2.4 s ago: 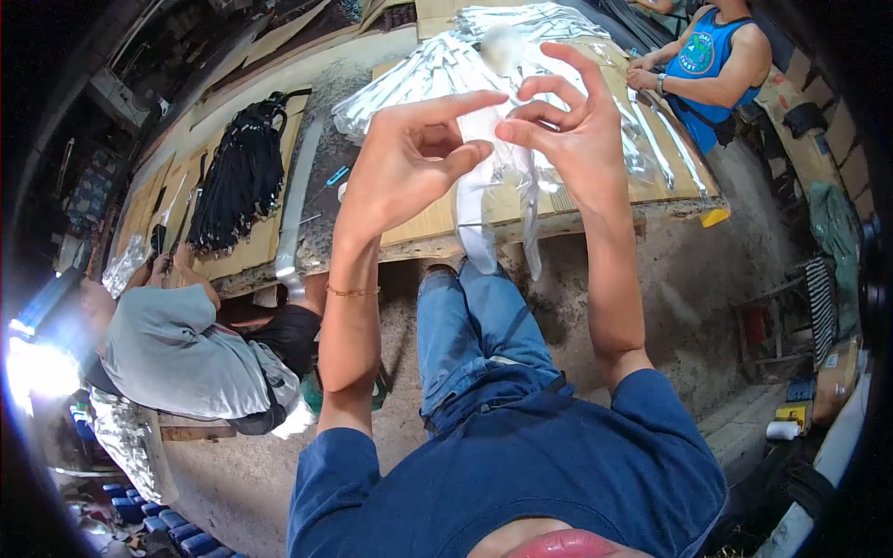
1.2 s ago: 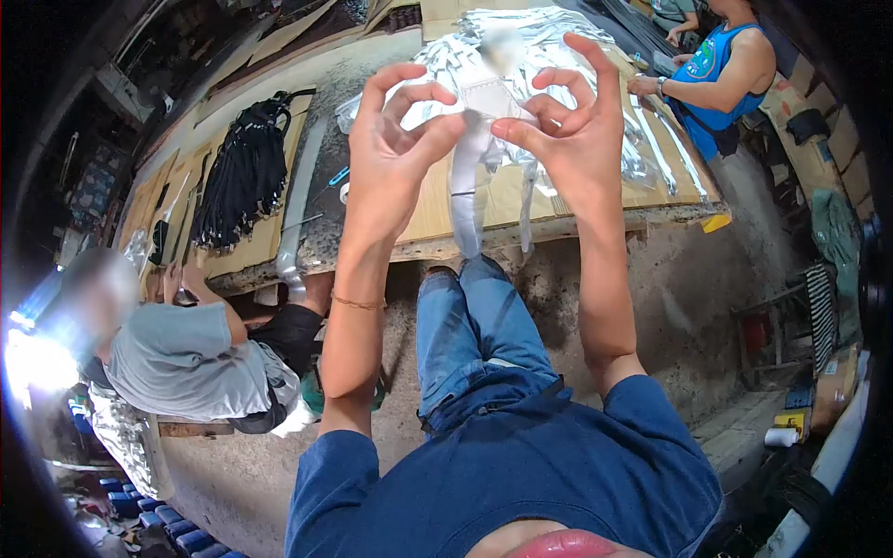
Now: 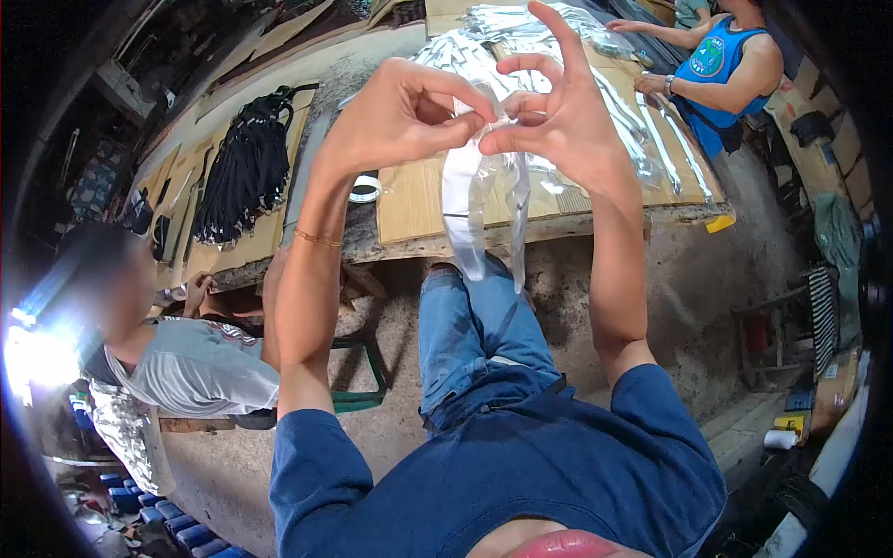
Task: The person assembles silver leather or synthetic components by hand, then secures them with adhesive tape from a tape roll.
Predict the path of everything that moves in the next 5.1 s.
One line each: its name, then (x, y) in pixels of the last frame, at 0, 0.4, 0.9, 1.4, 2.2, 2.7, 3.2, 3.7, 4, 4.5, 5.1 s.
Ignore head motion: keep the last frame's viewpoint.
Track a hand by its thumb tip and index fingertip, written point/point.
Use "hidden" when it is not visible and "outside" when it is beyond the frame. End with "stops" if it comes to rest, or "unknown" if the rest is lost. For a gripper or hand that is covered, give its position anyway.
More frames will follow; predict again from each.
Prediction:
white suspenders in clear plastic sleeve: (483, 167) (469, 163) (473, 172) (473, 173) (484, 170) (480, 173) (505, 161) (459, 123) (439, 157) (470, 155) (454, 126)
roll of clear tape: (363, 188) (363, 188) (363, 188) (363, 188) (363, 188) (363, 188) (363, 188) (363, 188) (321, 151) (341, 156) (348, 183)
left hand: (460, 125)/(482, 122) (441, 118)/(463, 108) (456, 116)/(463, 109) (447, 132)/(469, 114) (468, 148)/(438, 76) (472, 147)/(468, 136) (479, 137)/(490, 122) (454, 189)/(448, 178) (387, 175)/(376, 167) (387, 188)/(374, 185) (375, 196)/(371, 196)
right hand: (481, 147)/(533, 19) (548, 83)/(538, 74) (475, 130)/(472, 122) (472, 127)/(477, 117) (489, 147)/(505, 136) (488, 139)/(481, 130) (495, 72)/(464, 38) (441, 60)/(451, 59) (419, 126)/(419, 115) (462, 131)/(470, 129) (424, 79)/(429, 72)

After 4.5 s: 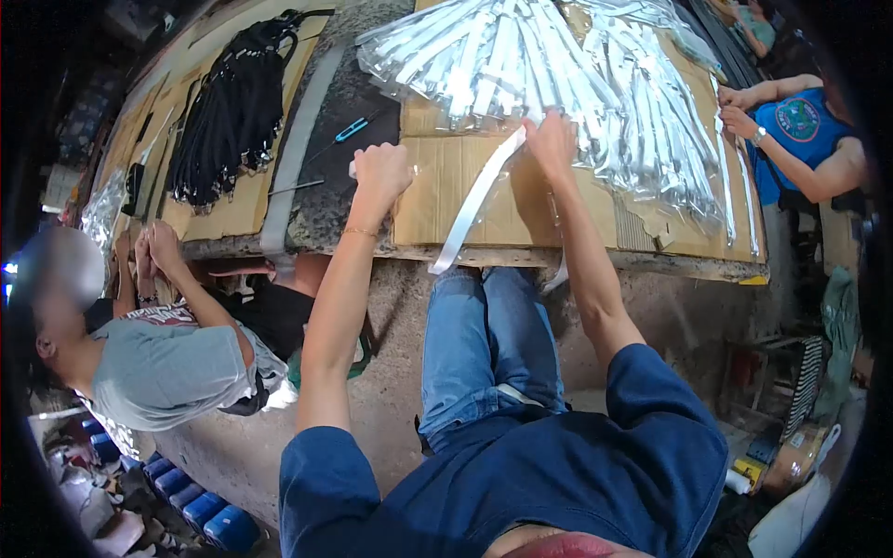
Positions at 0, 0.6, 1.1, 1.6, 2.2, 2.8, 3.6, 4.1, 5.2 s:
white suspenders in clear plastic sleeve: (522, 139) (509, 98) (513, 217) stops
roll of clear tape: (359, 169) (367, 210) (376, 253) hidden hidden hidden hidden hidden hidden
left hand: (411, 170)/(393, 162) (394, 180)/(387, 177) (414, 267)/(400, 269) (469, 318)/(472, 312) (460, 290)/(465, 285) (472, 307)/(483, 284) (468, 293)/(466, 293) (468, 293)/(468, 288) (446, 308)/(448, 301)
right hand: (526, 114)/(536, 112) (487, 31)/(494, 22) (448, 257)/(440, 254) (491, 312)/(491, 309) (483, 283)/(481, 285) (491, 295)/(490, 297) (486, 290)/(483, 290) (485, 289)/(483, 290) (463, 300)/(469, 269)

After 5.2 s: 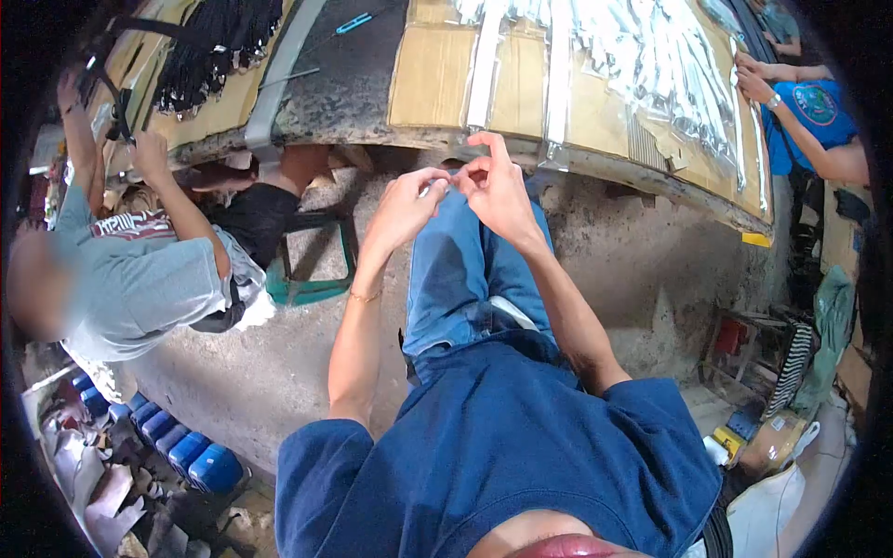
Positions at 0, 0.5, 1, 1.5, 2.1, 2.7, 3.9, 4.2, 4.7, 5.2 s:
white suspenders in clear plastic sleeve: (522, 42) (522, 42) (522, 42) (522, 42) outside outside outside hidden hidden hidden
roll of clear tape: hidden hidden hidden (361, 47) hidden hidden (389, 47) stops
left hand: (442, 185)/(445, 182) (405, 66)/(372, 79) (410, 55)/(385, 47) (446, 40)/(426, 29) outside outside outside outside (682, 118)/(660, 92) (709, 211)/(706, 125)
right hand: (463, 177)/(472, 143) (427, 61)/(452, 36) (425, 58)/(451, 24) (577, 78)/(584, 68) (570, 84)/(585, 67) (568, 84)/(583, 66) (564, 82)/(582, 65) (628, 59)/(656, 52) (755, 128)/(805, 94) (751, 202)/(822, 105)

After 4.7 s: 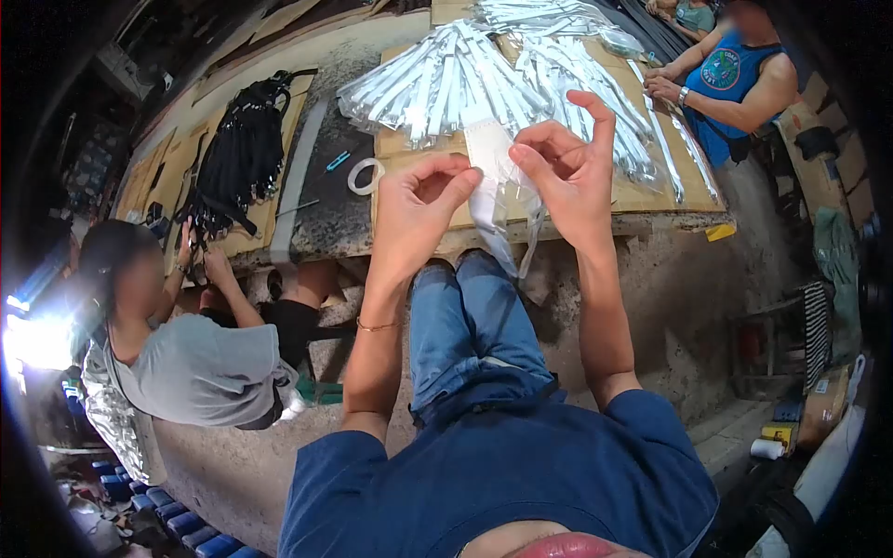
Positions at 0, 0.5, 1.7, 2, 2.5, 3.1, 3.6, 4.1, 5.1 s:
white suspenders in clear plastic sleeve: (497, 188) (493, 217) (472, 171) (468, 157) (461, 158) (478, 163) (469, 149) (466, 162) (467, 173)
left hand: (474, 173)/(470, 165) (469, 209)/(444, 176) (464, 175)/(455, 155) (459, 144)/(441, 120) (435, 130)/(398, 87) (463, 137)/(494, 101) (444, 123)/(455, 112) (446, 106)/(449, 92) (442, 141)/(453, 128)
right hand: (513, 150)/(558, 94) (485, 191)/(525, 103) (479, 135)/(522, 39) (472, 109)/outside (466, 110)/(491, 1) (474, 133)/outside (510, 98)/outside (479, 134)/(475, 119) (468, 134)/(482, 79)

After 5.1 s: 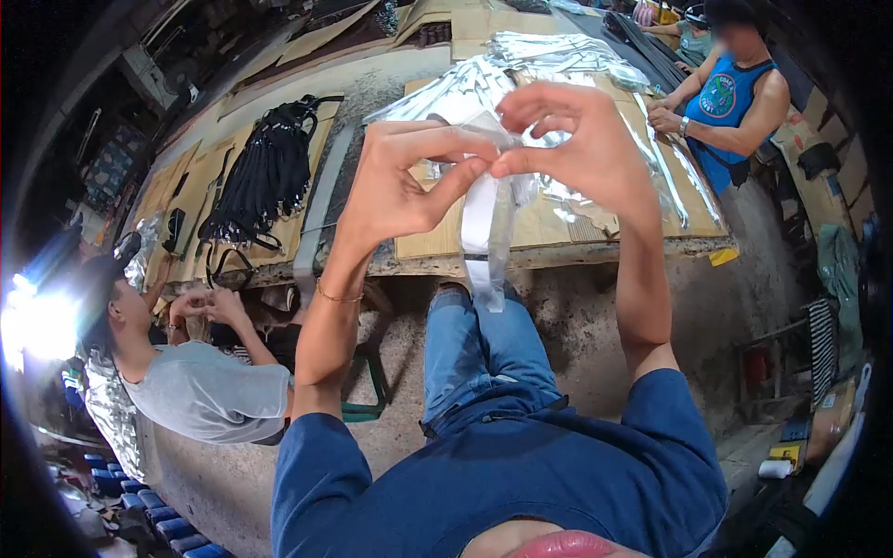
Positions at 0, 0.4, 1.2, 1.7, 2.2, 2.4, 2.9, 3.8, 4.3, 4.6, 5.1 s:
white suspenders in clear plastic sleeve: (488, 195) (493, 196) (487, 139) (473, 145) (469, 223) stops
roll of clear tape: (389, 202) (389, 202) (389, 202) (389, 202) (387, 198) (376, 190) (412, 304) (461, 400) (468, 403) (477, 408) (474, 389)
left hand: (476, 159)/(485, 149) (482, 165)/(479, 95) (459, 236)/(464, 241) (417, 274)/(418, 272) (394, 208)/(396, 187) (389, 203)/(390, 188) (408, 310)/(410, 300) (442, 372)/(465, 355) (456, 374)/(472, 367) (462, 379)/(480, 377) (463, 368)/(475, 353)
right hand: (496, 155)/(507, 111) (492, 169)/(497, 161) (485, 63)/(482, 62) (459, 90)/(478, 82) (413, 214)/(414, 211) (403, 204)/(403, 204) (432, 308)/(426, 306) (474, 378)/(447, 368) (465, 374)/(462, 367) (467, 373)/(460, 365) (471, 371)/(470, 366)

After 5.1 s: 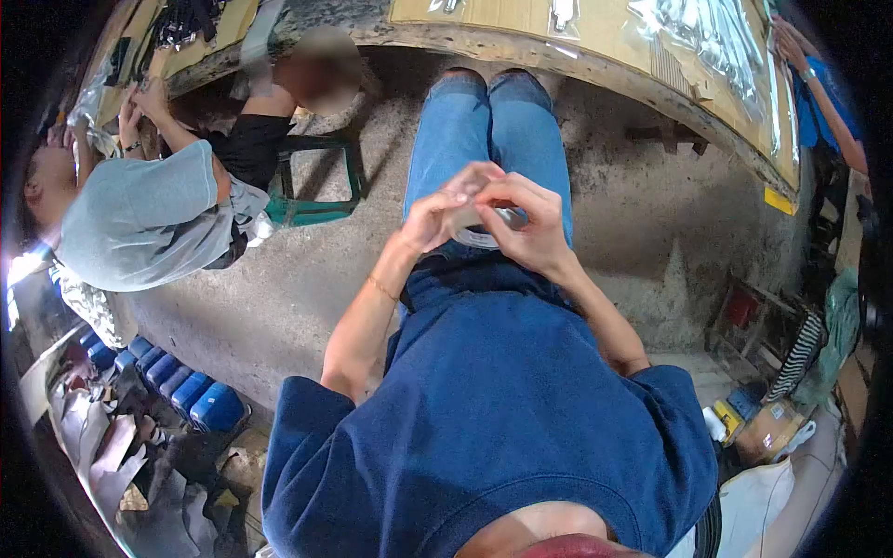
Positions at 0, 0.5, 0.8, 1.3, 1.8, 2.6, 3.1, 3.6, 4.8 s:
white suspenders in clear plastic sleeve: (508, 7) (508, 7) (508, 7) (508, 7) (508, 7) (508, 7) (508, 7) (508, 7) outside
roll of clear tape: (477, 227) (491, 157) (471, 115) (441, 98) (416, 86) (433, 55) outside outside outside
left hand: (470, 196)/(491, 175) (490, 158)/(490, 153) (487, 115)/(464, 113) (479, 84)/(453, 84) (468, 89)/(458, 83) (447, 73)/(428, 75) outside/(376, 2) outside (442, 34)/(429, 14)
right hand: (481, 204)/(481, 197) (519, 131)/(514, 130) (510, 103)/(507, 105) (500, 79)/(501, 82) (503, 83)/(503, 84) (464, 62)/(471, 27) outside outside (520, 22)/outside

